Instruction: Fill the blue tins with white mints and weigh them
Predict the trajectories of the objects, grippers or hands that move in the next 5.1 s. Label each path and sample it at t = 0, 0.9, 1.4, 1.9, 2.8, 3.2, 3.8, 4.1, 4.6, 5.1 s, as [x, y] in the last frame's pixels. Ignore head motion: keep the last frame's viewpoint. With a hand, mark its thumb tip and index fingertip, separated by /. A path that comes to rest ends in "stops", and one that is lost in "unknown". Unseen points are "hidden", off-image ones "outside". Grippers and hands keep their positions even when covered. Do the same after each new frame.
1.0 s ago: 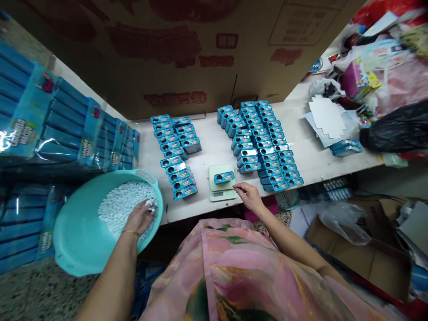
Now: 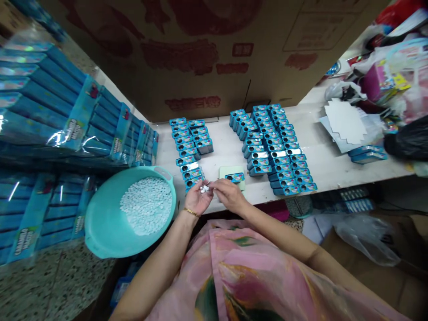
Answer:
handful of white mints: [204, 189] [175, 197] [159, 201] [160, 203] hidden hidden hidden [143, 211] [197, 210] [205, 212]
left hand: [205, 180]/[208, 183] [228, 179]/[232, 176] [162, 193]/[160, 192] [163, 200]/[160, 196] [205, 175]/[206, 171] [168, 206]/[163, 202] [169, 209]/[166, 210] [144, 206]/[144, 208] [199, 200]/[205, 193] [206, 202]/[209, 199]
right hand: [216, 190]/[207, 188] [253, 198]/[247, 196] [257, 190]/[253, 188] [249, 183]/[247, 173] [256, 190]/[252, 187] [240, 181]/[234, 175] [236, 181]/[229, 176] [236, 184]/[229, 180] [205, 210]/[199, 203] [210, 211]/[207, 209]

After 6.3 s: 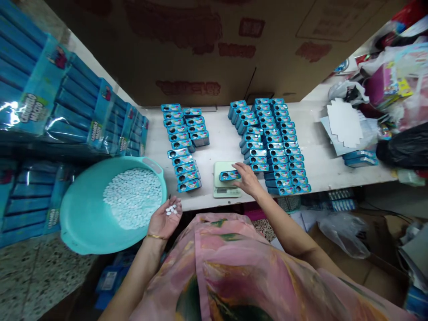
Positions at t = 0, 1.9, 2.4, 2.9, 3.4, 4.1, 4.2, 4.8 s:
handful of white mints: [171, 210] hidden [128, 215] [170, 214] [208, 212] [219, 209] [219, 205] [218, 205]
left hand: [170, 203]/[174, 198] [150, 194]/[146, 191] [128, 209]/[128, 212] [210, 210]/[217, 203] [206, 205]/[211, 202] [220, 200]/[223, 198] [220, 196]/[223, 193] [217, 196]/[223, 191]
right hand: [233, 183]/[232, 165] [230, 188]/[227, 182] [217, 208]/[212, 210] [215, 218]/[211, 221] [228, 198]/[224, 190] [224, 207]/[221, 206] [225, 201]/[220, 201] [225, 206]/[218, 199]

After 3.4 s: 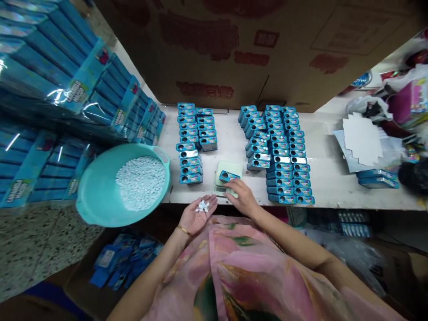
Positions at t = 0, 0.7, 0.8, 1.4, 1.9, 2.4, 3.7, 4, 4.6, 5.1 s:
blue mint tin: [230, 177] [230, 177] [230, 177] [230, 177] [230, 177] [230, 177] [208, 152] stops
blue mint tin: [259, 165] [259, 165] [259, 165] [259, 165] [259, 165] [259, 165] [259, 165] [258, 157] [253, 170] [242, 176]
handful of white mints: [203, 206] [214, 205] [215, 201] [214, 201] [214, 211] [213, 193] [194, 210] [202, 204] [217, 196] hidden
left hand: [202, 199]/[207, 197] [217, 197]/[220, 195] [216, 193]/[220, 190] [214, 192]/[220, 188] [216, 202]/[219, 201] [213, 186]/[218, 183] [197, 201]/[198, 196] [215, 187]/[214, 178] [220, 189]/[222, 187] [213, 194]/[218, 194]
right hand: [224, 194]/[221, 186] [220, 204]/[216, 203] [221, 198]/[217, 197] [221, 203]/[215, 195] [222, 211]/[217, 206] [228, 178]/[221, 175] [213, 155]/[209, 147] [248, 165]/[246, 162] [257, 174]/[253, 172] [217, 208]/[212, 201]

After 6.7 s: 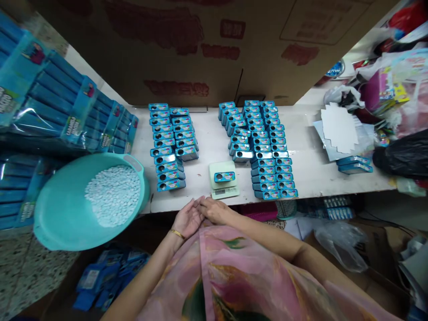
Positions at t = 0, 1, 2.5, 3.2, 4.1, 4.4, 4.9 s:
blue mint tin: [225, 177] [222, 177] [188, 160] stops
blue mint tin: [243, 156] [243, 156] [240, 155] [224, 176] stops
handful of white mints: hidden hidden hidden [182, 207] [195, 207] stops
right hand: [203, 215]/[199, 211] [230, 175]/[225, 174] [241, 160]/[241, 157] [205, 194]/[207, 190] [217, 181]/[213, 179] [221, 176]/[218, 176] [202, 203]/[196, 200]

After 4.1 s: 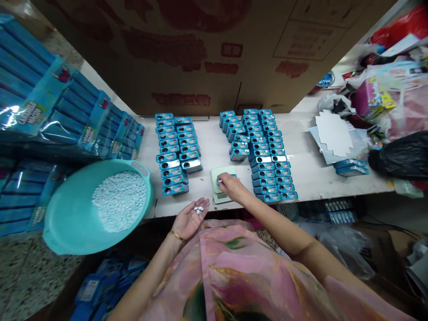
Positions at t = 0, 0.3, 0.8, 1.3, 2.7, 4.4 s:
left hand: [197, 203]/[203, 198] [196, 203]/[201, 199] [197, 202]/[201, 200] [200, 206]/[204, 205] [201, 209]/[210, 210] [141, 200]/[140, 197]
right hand: [219, 184]/[216, 182] [223, 179]/[221, 179] [206, 205]/[200, 202] [203, 216]/[198, 214] [198, 227]/[195, 226] [222, 181]/[218, 180]

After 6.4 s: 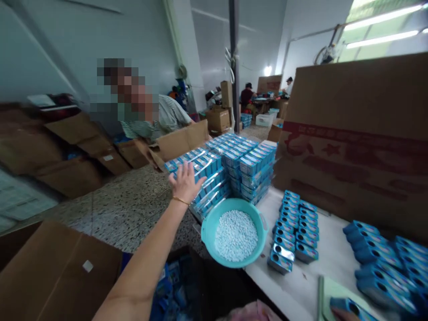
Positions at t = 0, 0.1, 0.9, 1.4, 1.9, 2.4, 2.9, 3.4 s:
handful of white mints: hidden hidden hidden [234, 230] [236, 238] [276, 290] [295, 302] [315, 309]
left hand: [206, 179]/[196, 165] [212, 185]/[204, 170] [250, 232]/[248, 230] [234, 224]/[236, 222] [237, 233]/[239, 233] [279, 281]/[287, 279] [297, 293]/[304, 295] [319, 300]/[323, 301]

